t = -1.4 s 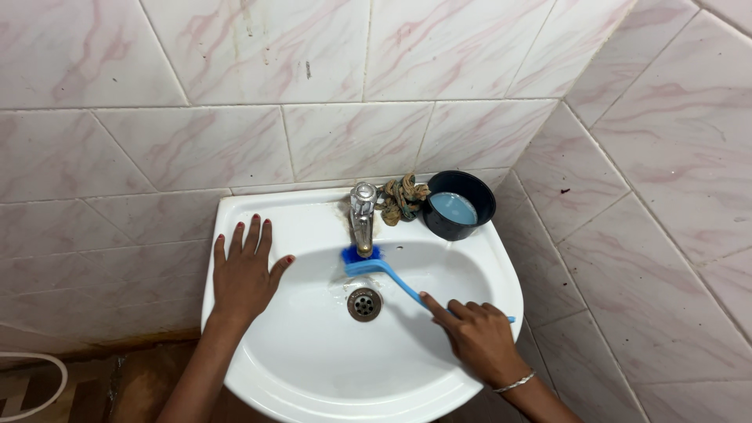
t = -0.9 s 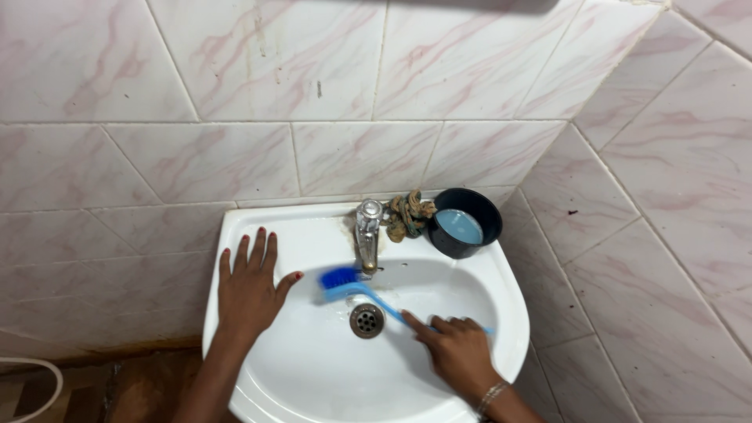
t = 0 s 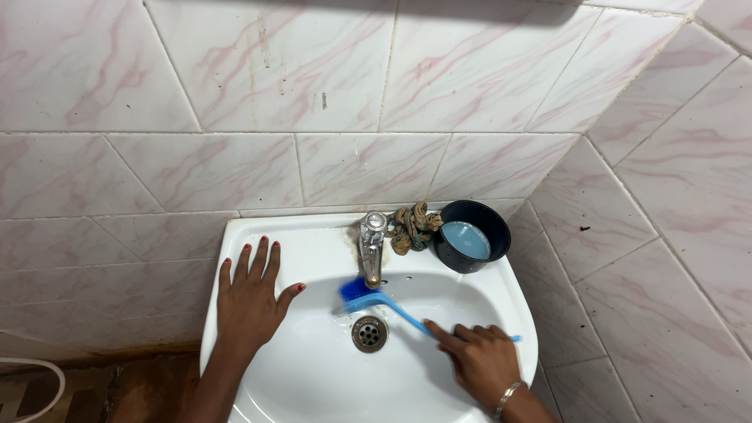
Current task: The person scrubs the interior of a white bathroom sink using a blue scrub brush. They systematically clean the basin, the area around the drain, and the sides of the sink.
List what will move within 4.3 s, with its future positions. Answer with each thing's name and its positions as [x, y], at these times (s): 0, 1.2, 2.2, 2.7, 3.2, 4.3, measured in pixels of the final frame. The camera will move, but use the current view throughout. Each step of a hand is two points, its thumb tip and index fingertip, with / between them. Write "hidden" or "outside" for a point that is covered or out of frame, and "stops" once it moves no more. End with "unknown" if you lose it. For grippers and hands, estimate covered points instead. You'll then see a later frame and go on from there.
blue scrub brush: [414, 322] [457, 330] [461, 339] [454, 335] [440, 347] [440, 334]
left hand: [302, 284]/[274, 244] [306, 282]/[276, 239] [309, 280]/[278, 237] [310, 280]/[278, 237] [311, 280]/[276, 237] [280, 303]/[272, 262]
right hand: [443, 347]/[423, 319] [480, 359]/[467, 325] [456, 346]/[465, 334] [456, 340]/[460, 340] [440, 354]/[447, 352] [440, 341]/[450, 339]

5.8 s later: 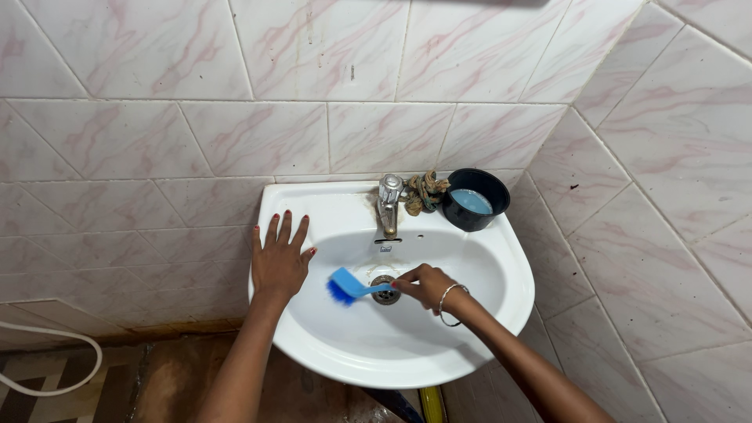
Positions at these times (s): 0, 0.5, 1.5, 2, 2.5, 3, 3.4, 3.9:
blue scrub brush: [387, 288] [414, 309] [402, 322] [373, 341] [403, 347] [460, 352] [485, 345] [448, 344]
right hand: [394, 286]/[398, 290] [430, 300]/[429, 307] [421, 318]/[421, 321] [404, 348]/[401, 338] [425, 356]/[421, 340] [485, 363]/[473, 344] [527, 350]/[510, 338] [480, 347]/[467, 334]

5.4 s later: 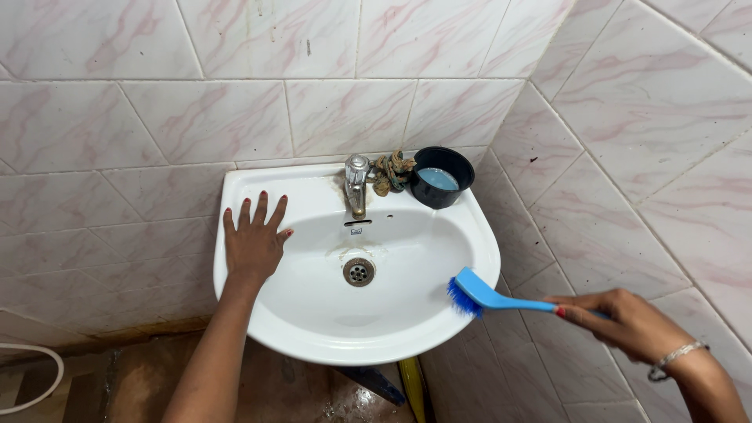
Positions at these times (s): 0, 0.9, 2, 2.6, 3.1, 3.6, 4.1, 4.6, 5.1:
blue scrub brush: [535, 305] [464, 252] [472, 243] [450, 255] [395, 275] [356, 289] [383, 281] [367, 283] [419, 268]
left hand: [288, 231]/[283, 198] [290, 231]/[286, 196] [296, 228]/[291, 195] [298, 228]/[293, 194] [302, 228]/[294, 192] [305, 227]/[296, 191] [305, 226]/[296, 190] [306, 228]/[298, 191] [307, 227]/[276, 187]
right hand: [560, 310]/[560, 312] [455, 253]/[463, 261] [465, 247]/[469, 245] [448, 260]/[450, 255] [396, 279]/[397, 278] [366, 292]/[363, 288] [385, 290]/[387, 286] [370, 289]/[370, 285] [419, 274]/[422, 271]

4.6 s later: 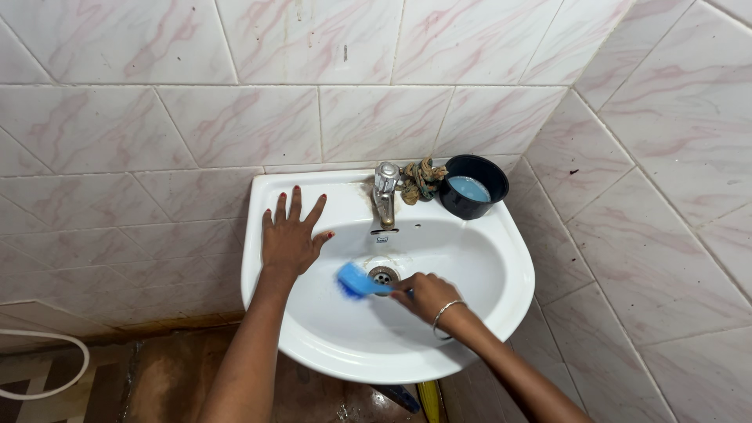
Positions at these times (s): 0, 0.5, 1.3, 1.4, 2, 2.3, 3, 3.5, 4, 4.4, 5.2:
blue scrub brush: [392, 291] [447, 279] [474, 269] [475, 265] [471, 264] [458, 261] [475, 263] [497, 267] [485, 265] [450, 266] [502, 275]
left hand: [332, 233]/[325, 195] [333, 232]/[303, 190] [335, 231]/[296, 193] stops
right hand: [396, 298]/[396, 294] [447, 285]/[450, 282] [489, 289]/[471, 262] [492, 285]/[475, 261] [477, 277]/[469, 262] [460, 273]/[455, 257] [476, 273]/[474, 257] [494, 279]/[494, 263] [482, 276]/[486, 259] [448, 273]/[451, 258] [496, 282]/[502, 265]

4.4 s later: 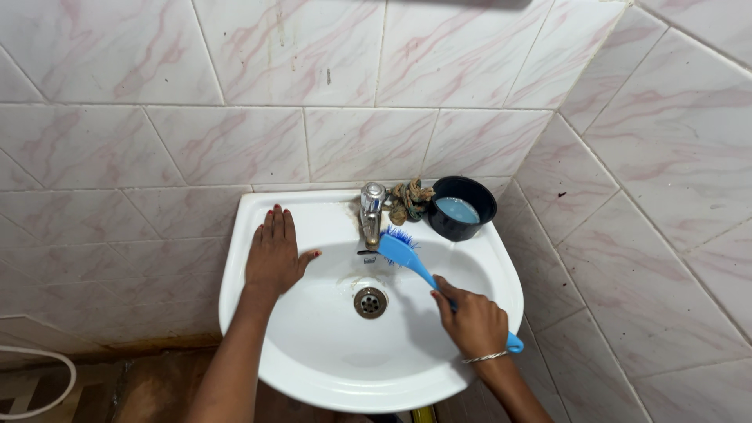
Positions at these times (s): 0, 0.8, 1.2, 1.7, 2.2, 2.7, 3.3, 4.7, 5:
blue scrub brush: [437, 287] [490, 295] [441, 290] [471, 289] [474, 290] [396, 290] [402, 294] [390, 307] [423, 311]
left hand: [319, 250]/[283, 210] [321, 248]/[286, 209] [320, 249]/[286, 209] [321, 248]/[285, 209] [321, 250]/[287, 209] [322, 248]/[287, 208] [323, 248]/[287, 207] [284, 264]/[280, 238] [281, 260]/[279, 235]
right hand: [434, 293]/[439, 278] [483, 303]/[490, 285] [440, 299]/[441, 281] [471, 301]/[467, 282] [471, 298]/[470, 282] [393, 292]/[397, 293] [395, 294]/[400, 297] [388, 305]/[400, 312] [419, 310]/[426, 318]

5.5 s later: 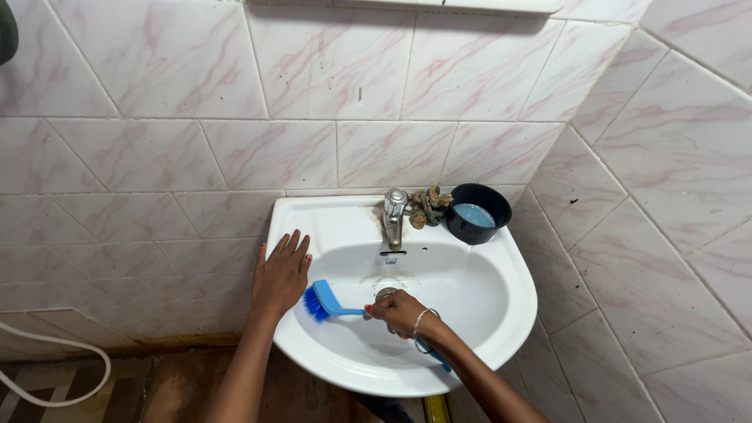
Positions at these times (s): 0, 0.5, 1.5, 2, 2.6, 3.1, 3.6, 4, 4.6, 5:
blue scrub brush: [367, 313] [380, 302] [440, 273] [429, 281] [422, 279] [386, 276] [495, 282] [382, 283] [423, 283] [421, 289]
left hand: [306, 255]/[305, 237] [307, 249]/[306, 238] [309, 248]/[305, 237] [310, 249]/[305, 238] [312, 248]/[306, 237] [313, 248]/[306, 235] [316, 251]/[306, 228] [318, 252]/[307, 228] [321, 252]/[307, 226] [329, 255]/[308, 226]
right hand: [365, 308]/[370, 323] [382, 302]/[385, 305] [438, 279]/[432, 268] [426, 287]/[421, 275] [418, 282]/[414, 272] [383, 284]/[382, 275] [487, 286]/[487, 275] [385, 290]/[380, 278] [416, 287]/[413, 277] [413, 294]/[409, 281]

